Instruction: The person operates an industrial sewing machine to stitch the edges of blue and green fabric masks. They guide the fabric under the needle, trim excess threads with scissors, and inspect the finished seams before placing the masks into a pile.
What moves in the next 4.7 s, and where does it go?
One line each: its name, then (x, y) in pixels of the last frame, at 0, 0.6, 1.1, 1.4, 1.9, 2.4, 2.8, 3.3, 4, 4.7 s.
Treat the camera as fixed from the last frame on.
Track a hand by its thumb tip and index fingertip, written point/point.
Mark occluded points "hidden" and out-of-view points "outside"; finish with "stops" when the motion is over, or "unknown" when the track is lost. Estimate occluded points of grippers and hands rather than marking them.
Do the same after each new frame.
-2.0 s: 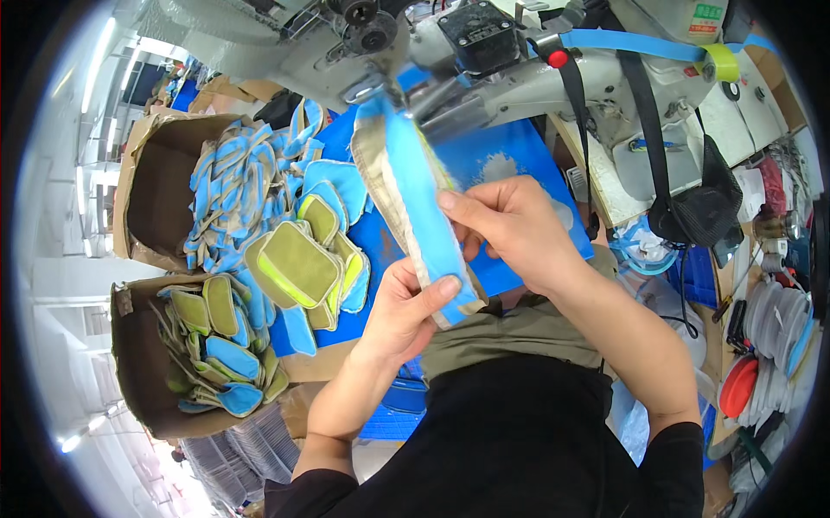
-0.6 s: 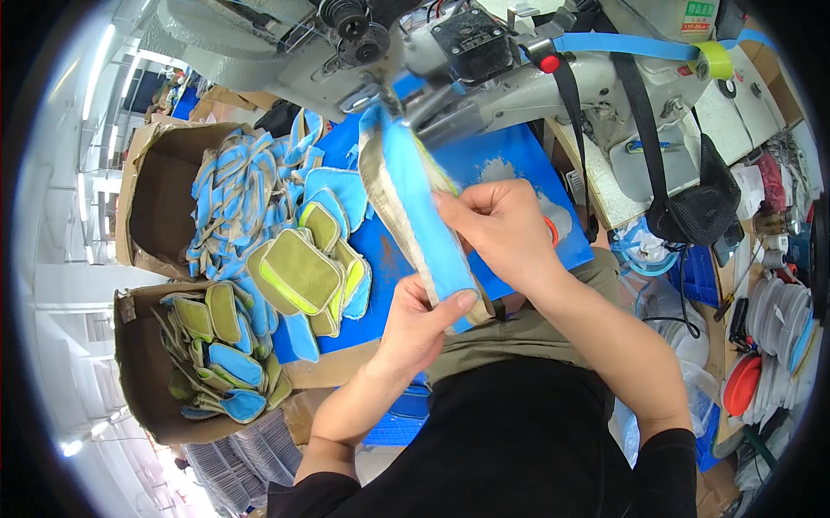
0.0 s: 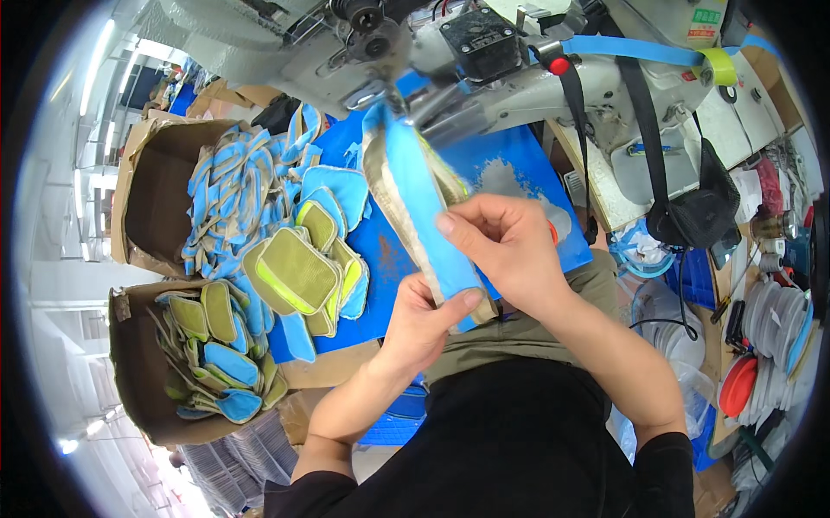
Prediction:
blue and olive-green fabric pouch: (420, 214) (411, 202) (411, 184) (411, 184) (413, 177) (407, 176) (393, 171) (404, 171) (397, 173) (416, 184)
left hand: (476, 294)/(476, 284) (417, 207)/(419, 190) (421, 212)/(421, 193) (426, 215)/(426, 191) (408, 193)/(417, 165) (404, 172)/(410, 148) (408, 173)/(397, 157) (420, 183)/(421, 161) (413, 189)/(410, 164) (414, 180)/(418, 145)
right hand: (444, 220)/(442, 227) (439, 229)/(440, 245) (445, 205)/(444, 188) (449, 210)/(447, 200) (442, 191)/(441, 182) (437, 188)/(429, 178) (420, 174)/(432, 162) (426, 174)/(432, 157) (420, 174)/(430, 159) (429, 168)/(424, 153)

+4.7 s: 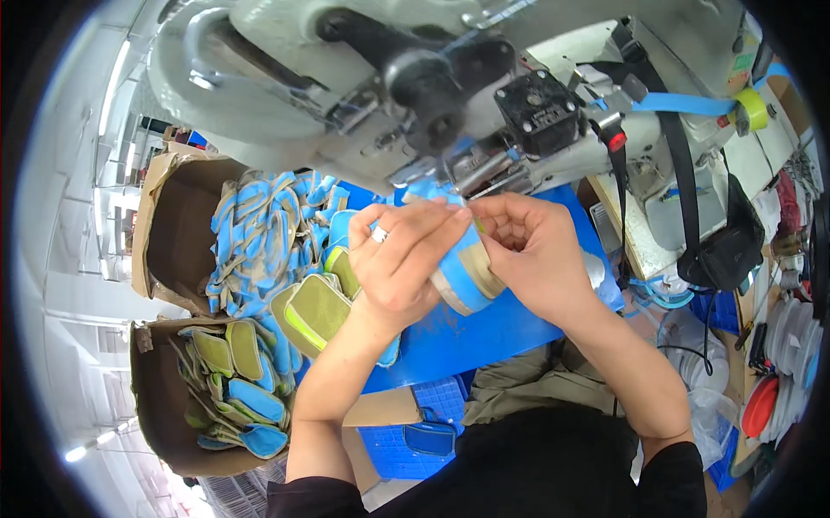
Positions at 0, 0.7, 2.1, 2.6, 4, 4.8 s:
blue and olive-green fabric pouch: (459, 253) (446, 269) (448, 246) (427, 253) (449, 246) (434, 227)
left hand: (457, 249)/(462, 215) (452, 259)/(455, 239) (449, 253)/(458, 215) (451, 252)/(445, 209) (442, 243)/(453, 206) (429, 220)/(438, 206)
right hand: (471, 234)/(465, 217) (473, 273)/(471, 250) (474, 247)/(465, 232) (463, 248)/(459, 237) (469, 233)/(464, 216) (459, 242)/(469, 225)

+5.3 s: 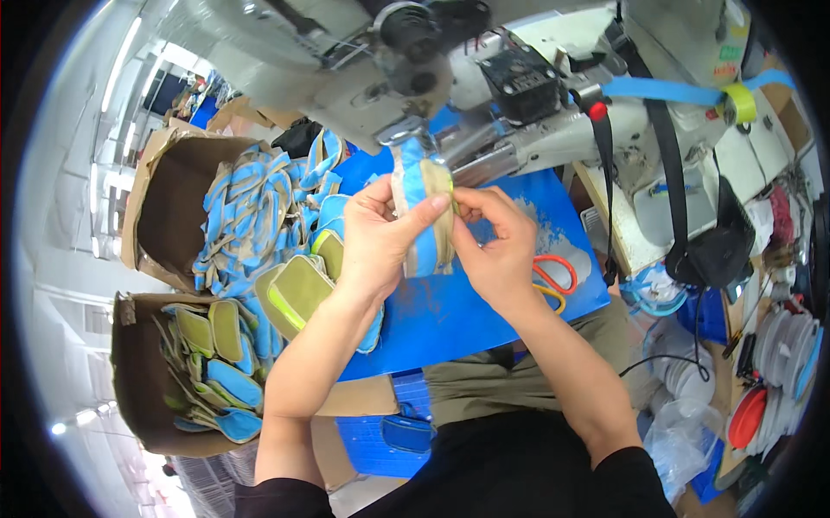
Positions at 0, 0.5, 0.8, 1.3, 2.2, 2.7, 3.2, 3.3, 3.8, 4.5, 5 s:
blue and olive-green fabric pouch: (423, 207) (434, 214) (437, 213) (435, 225) (444, 229) (438, 215) (427, 235) (432, 233) (438, 227) (433, 208) (419, 193)
left hand: (442, 202)/(434, 182) (454, 199)/(441, 178) (454, 199)/(440, 177) (456, 195)/(432, 162) (463, 188)/(430, 152) (460, 200)/(435, 168) (403, 226)/(422, 214) (432, 240)/(444, 226) (464, 224)/(465, 217) (445, 185)/(446, 178) (428, 202)/(434, 187)
right hand: (452, 218)/(452, 193) (462, 227)/(456, 188) (460, 231)/(456, 187) (472, 224)/(462, 184) (475, 218)/(468, 192) (481, 238)/(471, 207) (477, 268)/(475, 244) (478, 271)/(479, 251) (489, 276)/(486, 256) (468, 233)/(466, 215) (456, 215)/(460, 193)

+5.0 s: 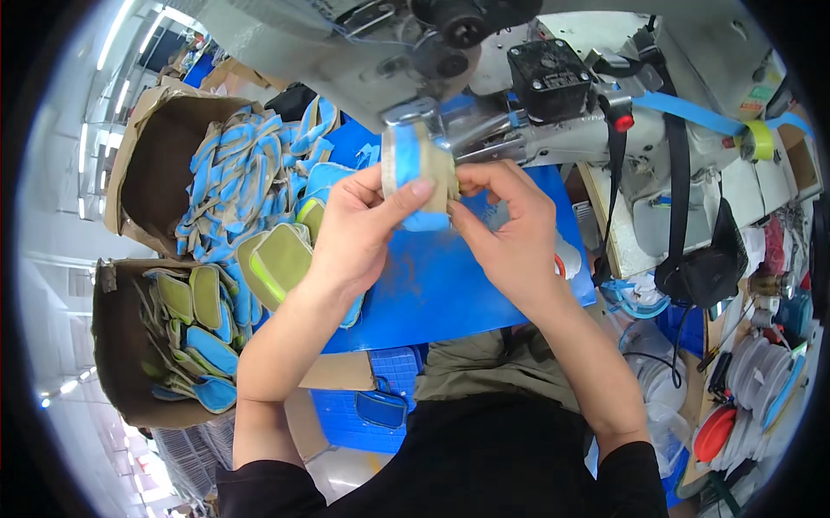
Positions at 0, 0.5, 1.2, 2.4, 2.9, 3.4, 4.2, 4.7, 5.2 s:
blue and olive-green fabric pouch: (419, 175) (430, 186) (419, 181) (427, 192) (421, 208) (431, 197) (416, 185) (420, 191) (419, 191)
left hand: (428, 186)/(435, 170) (442, 186)/(447, 171) (435, 180)/(430, 151) (450, 164)/(437, 138) (399, 166)/(420, 163) (447, 189)/(440, 171) (422, 175)/(426, 158) (407, 169)/(422, 160) (404, 167)/(421, 153)
right hand: (455, 202)/(462, 179) (460, 211)/(464, 187) (449, 202)/(452, 175) (464, 202)/(459, 176) (464, 219)/(465, 200) (468, 227)/(470, 209) (448, 198)/(461, 183) (451, 175)/(456, 181) (449, 167)/(455, 173)

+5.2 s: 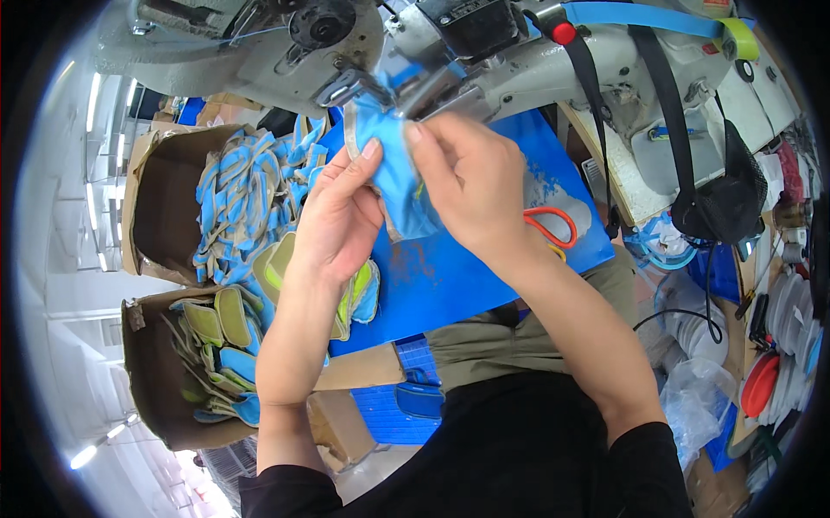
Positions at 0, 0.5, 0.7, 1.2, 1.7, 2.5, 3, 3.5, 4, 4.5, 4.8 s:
blue and olive-green fabric pouch: (390, 168) (386, 168) (391, 165) (397, 156) (401, 166) (405, 161) (416, 185) (415, 200) (430, 183) (427, 188) (425, 194)
left hand: (369, 147)/(386, 131) (360, 141)/(384, 132) (372, 147)/(389, 133) (417, 156)/(402, 137) (411, 138)/(393, 113) (416, 148)/(391, 113) (422, 134)/(397, 108) (422, 128)/(392, 102) (410, 141)/(395, 122) (381, 127)/(389, 122) (382, 108)/(390, 101)
right hand: (414, 138)/(424, 143) (423, 161)/(425, 149) (425, 165)/(429, 151) (434, 169)/(434, 154) (432, 164)/(430, 146) (424, 180)/(430, 161) (446, 184)/(444, 161) (454, 195)/(449, 169) (565, 48)/(572, 68) (414, 158)/(415, 148) (429, 162)/(424, 154)

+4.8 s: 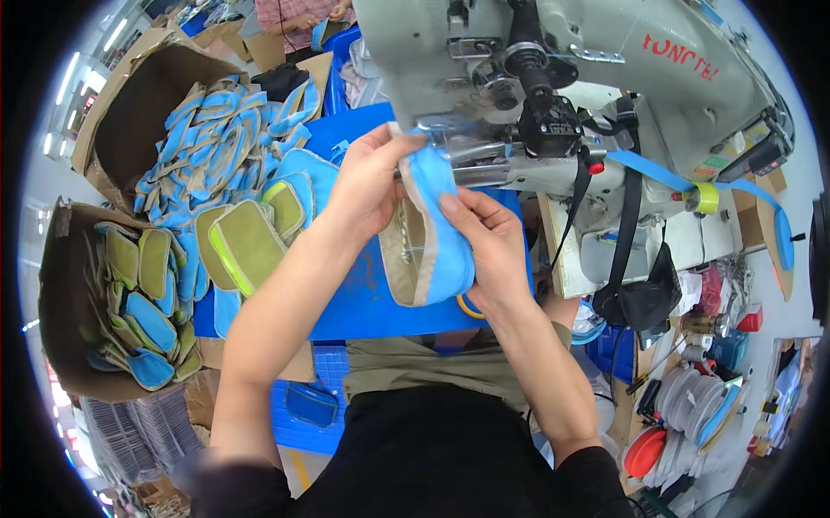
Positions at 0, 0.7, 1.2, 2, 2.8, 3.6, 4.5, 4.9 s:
blue and olive-green fabric pouch: (425, 223) (415, 187) (415, 159) (390, 185) (378, 228) (394, 284) (419, 381) (420, 372)
scissors with red and yellow handles: (471, 287) (471, 287) (471, 287) (471, 287) (450, 281) (462, 252) (472, 256) (472, 256)
left hand: (422, 137)/(426, 133) (412, 125)/(415, 124) (412, 153)/(420, 153) (389, 220)/(397, 228) (363, 227)/(379, 229) (375, 242)/(377, 226) (345, 349)/(383, 362) (410, 390)/(416, 374)
right hand: (447, 201)/(438, 191) (457, 189)/(444, 181) (793, 166)/(798, 153) (759, 209)/(756, 194) (433, 309)/(457, 256) (453, 278)/(462, 253) (426, 334)/(448, 358) (416, 339)/(441, 349)

